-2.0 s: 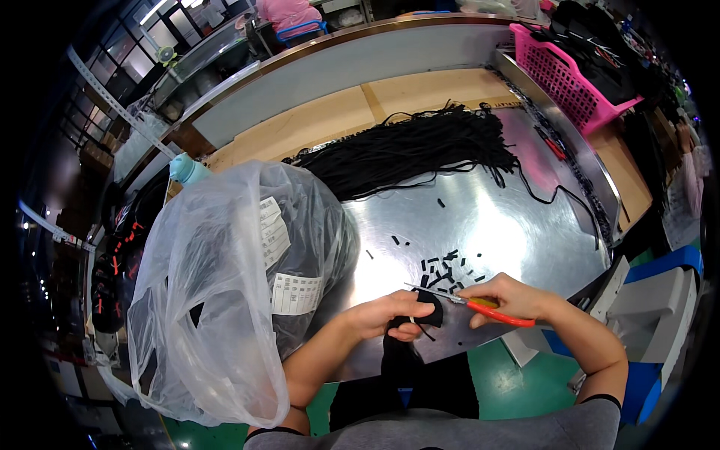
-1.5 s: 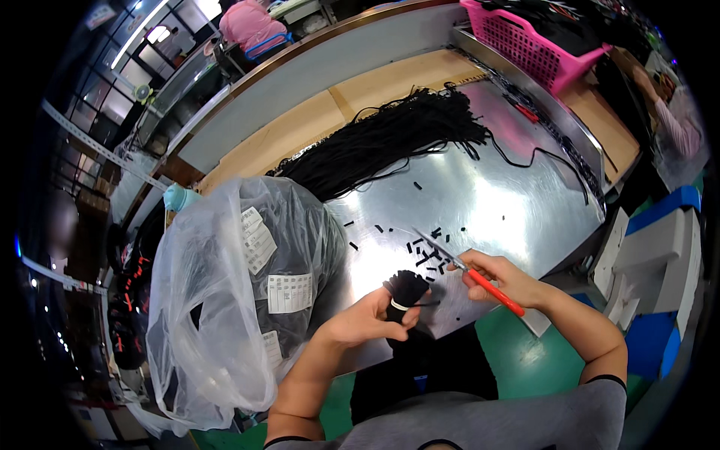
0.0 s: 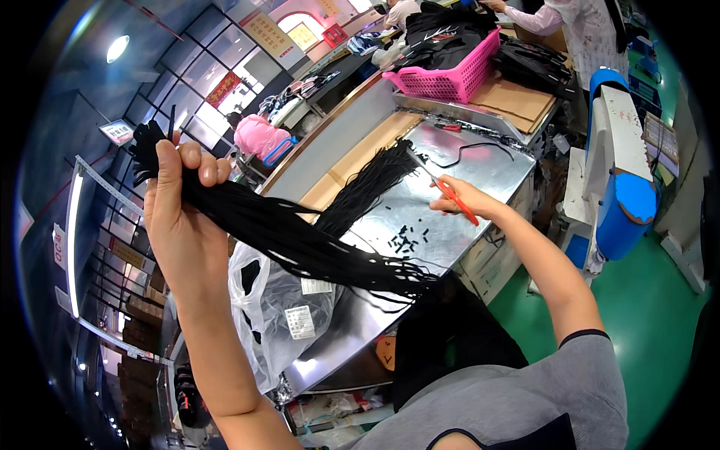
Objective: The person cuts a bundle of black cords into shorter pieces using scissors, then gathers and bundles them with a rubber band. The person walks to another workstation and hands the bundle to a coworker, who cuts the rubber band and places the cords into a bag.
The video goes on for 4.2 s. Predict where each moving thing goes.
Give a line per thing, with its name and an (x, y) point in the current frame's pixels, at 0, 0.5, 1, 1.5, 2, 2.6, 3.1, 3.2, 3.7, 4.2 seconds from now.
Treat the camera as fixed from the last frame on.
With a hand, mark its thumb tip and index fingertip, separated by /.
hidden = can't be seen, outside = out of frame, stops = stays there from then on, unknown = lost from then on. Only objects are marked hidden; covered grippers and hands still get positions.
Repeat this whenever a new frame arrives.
banded bundle of black cords: (281, 234) (277, 223) (295, 219) (310, 306) (373, 381) (402, 379) (427, 364) (425, 365) (420, 370) (427, 372)
red and yellow handled scissors: (443, 187) (461, 206) stops
left hand: (154, 148)/(185, 139) (203, 128)/(220, 133) (228, 161)/(243, 165) (182, 312)/(192, 304) (298, 435)/(297, 429) (324, 418)/(323, 413) (356, 398)/(356, 393) (357, 398)/(356, 393) (355, 397)/(354, 393) (369, 396)/(373, 394)
right hand: (431, 207)/(434, 191) (466, 204)/(463, 191) (319, 259)/(317, 246) (434, 292)/(440, 287) (438, 324)/(431, 314) (486, 324)/(477, 319) (483, 336)/(474, 324) (463, 347)/(458, 342) (448, 355)/(446, 353) (453, 353)/(452, 351)

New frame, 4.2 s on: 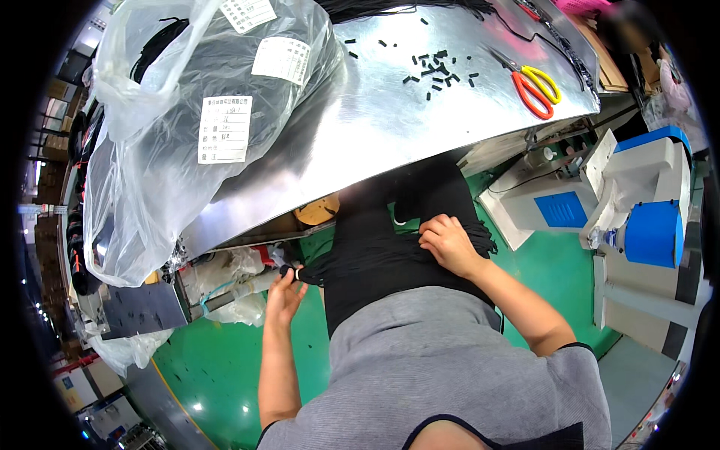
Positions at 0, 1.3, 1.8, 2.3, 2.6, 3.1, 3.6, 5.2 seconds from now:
banded bundle of black cords: (380, 256) (447, 246) (450, 229) (461, 224) (467, 223) (479, 224) (483, 238) (437, 242)
red and yellow handled scissors: (525, 79) (525, 79) (525, 79) (525, 79) (525, 79) (525, 79) (525, 79) (519, 46)
left hand: (290, 270)/(293, 265) (460, 261)/(465, 229) (471, 244)/(467, 235) (492, 232)/(483, 240) (499, 234)/(492, 240) (489, 247)/(482, 248) (484, 259)/(483, 265) (460, 218)/(465, 186)
right hand: (425, 245)/(427, 242) (484, 265)/(485, 261) (490, 257)/(492, 251) (497, 257)/(490, 251) (516, 252)/(485, 231) (514, 240)/(497, 202) (544, 202)/(530, 191) (536, 66)/(537, 51)

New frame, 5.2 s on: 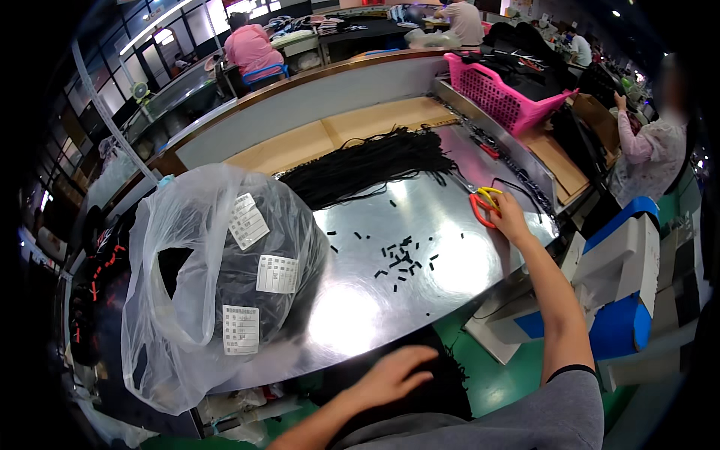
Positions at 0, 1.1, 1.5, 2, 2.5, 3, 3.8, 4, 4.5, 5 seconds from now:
banded bundle of black cords: (422, 396) (422, 396) (422, 396) (422, 396) (422, 396) (422, 396) (422, 396) (422, 396) (425, 386) (428, 375)
handful of black cord offcuts: (401, 260) (407, 263) (396, 280) (381, 288) (381, 362) (388, 367) hidden hidden hidden hidden
left hand: (424, 376)/(428, 351) (399, 261)/(383, 230) (373, 273)/(359, 247) (385, 354)/(409, 354) (379, 338)/(401, 332) (380, 348)/(395, 356) (319, 391)/(320, 384) (302, 408)/(295, 389) (320, 405)/(317, 391) (391, 412)/(388, 387)
right hand: (495, 212)/(494, 196) (423, 293)/(424, 244) (384, 296)/(390, 246) (379, 302)/(369, 272) (379, 370)/(368, 358) (432, 341)/(417, 335) (450, 355)/(445, 368) (450, 360)/(440, 370) (411, 365)/(398, 370) (415, 331)/(404, 341)

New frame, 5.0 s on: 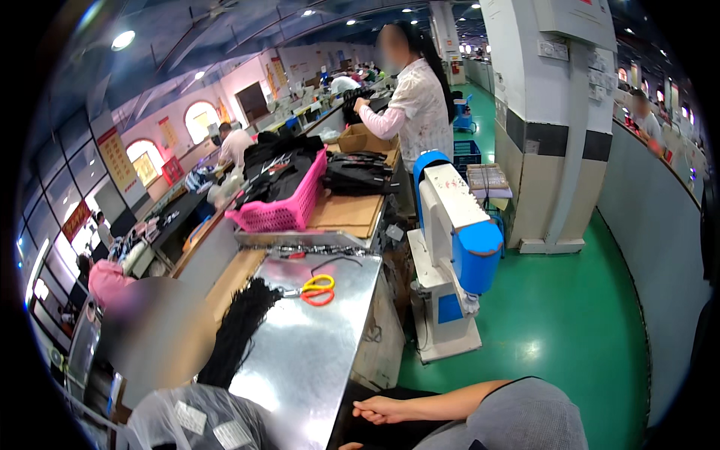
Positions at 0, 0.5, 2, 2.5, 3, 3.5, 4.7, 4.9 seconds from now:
banded bundle of black cords: (383, 430) (370, 422) (513, 253) (560, 193) (562, 156) (591, 132) (626, 138) (624, 136)
left hand: outside/(358, 449) (344, 402)/(337, 388) (552, 180)/(550, 184) (583, 119)/(589, 129) (581, 80)/(588, 87) (612, 75)/(616, 82) (634, 106)/(635, 110) (632, 107)/(631, 109)
right hand: (354, 405)/(355, 417) (350, 394)/(347, 400) (572, 235)/(560, 227) (606, 224)/(601, 214) (623, 201)/(621, 207) (643, 180)/(643, 187) (652, 195)/(650, 193) (643, 184)/(641, 182)

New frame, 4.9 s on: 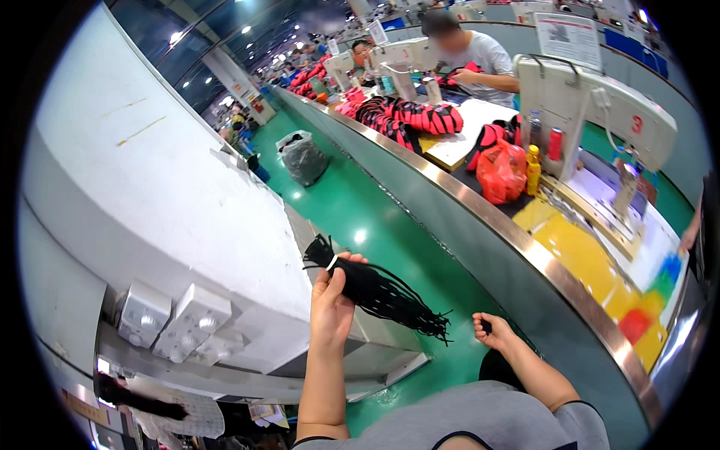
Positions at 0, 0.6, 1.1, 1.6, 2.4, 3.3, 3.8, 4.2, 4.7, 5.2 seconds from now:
banded bundle of black cords: (378, 290) (350, 217) (330, 182) (311, 169) (284, 179) (264, 187) (272, 177) (274, 172) (300, 167) (339, 172)
handful of black cord offcuts: (486, 326) (398, 235) (377, 202) (334, 193) (296, 207) hidden hidden hidden hidden hidden
left hand: (336, 270)/(345, 257) (335, 212)/(337, 210) (328, 181)/(331, 179) (314, 166)/(316, 167) (286, 174)/(287, 176) (262, 186)/(262, 193) (269, 175)/(270, 181) (274, 176)/(274, 180) (297, 169)/(299, 172) (333, 173)/(336, 177)
right hand: (483, 313)/(476, 318) (397, 225)/(392, 229) (374, 195)/(370, 197) (330, 190)/(328, 193) (291, 207)/(292, 210) (271, 222)/(273, 227) (269, 180)/(268, 184) (267, 174)/(264, 177) (291, 173)/(291, 174) (325, 184)/(338, 191)

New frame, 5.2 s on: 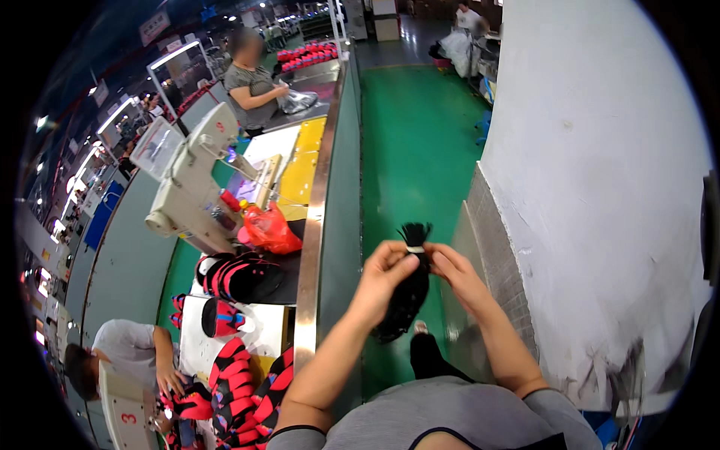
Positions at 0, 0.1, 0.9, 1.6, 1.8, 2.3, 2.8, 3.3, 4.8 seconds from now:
banded bundle of black cords: (407, 288) (394, 246) (376, 71) (383, 36) (382, 29) (388, 28) (376, 16) (383, 12) (369, 23)
left hand: (416, 259)/(415, 249) (402, 207)/(400, 200) (360, 89)/(360, 87) (373, 84)/(373, 82) (375, 75)/(376, 74) (378, 77)/(376, 75) (380, 72)/(378, 71) (374, 79)/(375, 80) (358, 31)/(362, 31)
right hand: (437, 254)/(425, 246) (414, 213)/(405, 204) (373, 49)/(376, 49) (377, 10)/(383, 10) (376, 2)/(381, 3) outside outside outside outside

